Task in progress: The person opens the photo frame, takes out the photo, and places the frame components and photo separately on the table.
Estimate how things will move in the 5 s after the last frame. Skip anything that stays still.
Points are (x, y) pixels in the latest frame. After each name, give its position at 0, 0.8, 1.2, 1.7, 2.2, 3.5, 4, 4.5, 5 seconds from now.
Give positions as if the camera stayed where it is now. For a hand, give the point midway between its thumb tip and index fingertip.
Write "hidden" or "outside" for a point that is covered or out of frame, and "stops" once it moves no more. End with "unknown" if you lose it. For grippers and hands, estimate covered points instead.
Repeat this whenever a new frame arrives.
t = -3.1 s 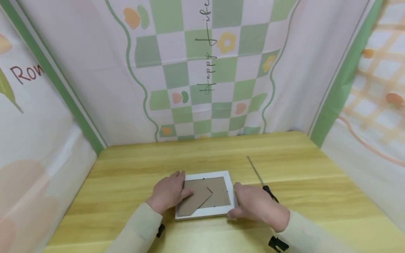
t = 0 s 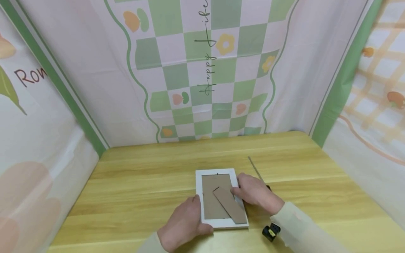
white picture frame: (220, 197) (220, 198) (220, 197) (220, 196) (219, 194) (206, 187) (202, 187) (199, 183) (199, 172)
brown backing board with stand: (220, 197) (219, 197) (219, 197) (219, 195) (218, 193) (204, 182) (201, 182) (199, 177) hidden
left hand: (217, 216) (217, 217) (217, 217) (217, 217) (216, 217) (234, 197) (222, 192) (217, 184) (214, 184)
right hand: (243, 189) (244, 191) (244, 191) (243, 189) (242, 181) (229, 170) (227, 169) (225, 166) (225, 178)

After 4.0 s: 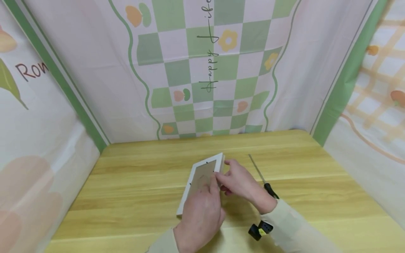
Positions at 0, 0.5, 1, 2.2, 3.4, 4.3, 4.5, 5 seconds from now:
white picture frame: (202, 184) (199, 180) (200, 169) (202, 180) (208, 184) (210, 186) stops
photo print of a potted plant: hidden hidden hidden (204, 178) (207, 184) (209, 186) stops
left hand: (223, 190) (218, 181) (215, 181) (208, 177) (206, 187) (208, 193) stops
right hand: (228, 167) (226, 164) (226, 176) (220, 187) (228, 189) (233, 189) stops

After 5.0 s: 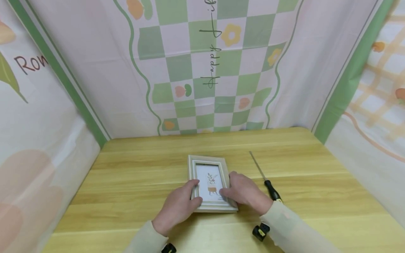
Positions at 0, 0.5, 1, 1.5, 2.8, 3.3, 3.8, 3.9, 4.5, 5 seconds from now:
white picture frame: (211, 183) (212, 183) (210, 180) (202, 178) (140, 183) (132, 187) (131, 189) stops
left hand: (208, 190) (205, 185) (205, 185) (194, 182) (131, 183) (122, 185) (120, 189) (119, 189) (119, 184) (169, 182)
right hand: (234, 188) (235, 189) (235, 183) (227, 176) (229, 179) (232, 180) (234, 182) stops

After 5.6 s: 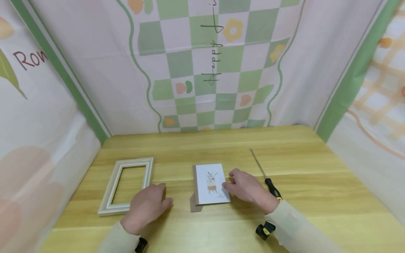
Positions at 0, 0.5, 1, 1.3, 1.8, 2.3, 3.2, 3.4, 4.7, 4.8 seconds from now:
brown backing board with stand: (196, 188) (196, 188) (197, 175) (195, 175) (193, 175) (194, 180) (198, 199) stops
left hand: (176, 194) (198, 193) (215, 198) (214, 198) (214, 197) (214, 194) (209, 179) (207, 180) (204, 178) (203, 178)
right hand: (235, 180) (235, 179) (234, 182) (231, 182) (231, 180) (230, 182) (228, 186) (227, 186) (227, 179) (227, 179)

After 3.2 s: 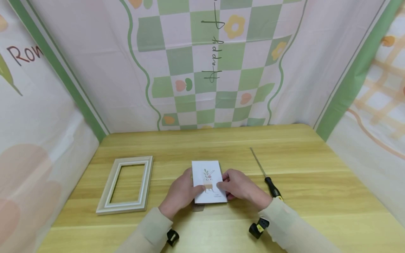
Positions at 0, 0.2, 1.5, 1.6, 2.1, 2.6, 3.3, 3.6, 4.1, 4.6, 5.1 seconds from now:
photo print of a potted plant: (208, 181) (208, 181) (207, 180) (207, 180) (211, 181) (215, 184) (215, 185) (215, 185) (215, 185) (215, 185) (223, 183)
clear cover sheet: hidden hidden (207, 182) (206, 182) (194, 180) (183, 178) (171, 180) stops
left hand: (209, 178) (207, 179) (204, 177) (203, 177) (195, 176) (180, 169) (169, 179) (168, 183) (174, 184) (190, 191) (190, 192)
right hand: (228, 185) (227, 185) (227, 178) (227, 178) (231, 178) (234, 181) (234, 184) (234, 184) (234, 184) (232, 186) (241, 182)

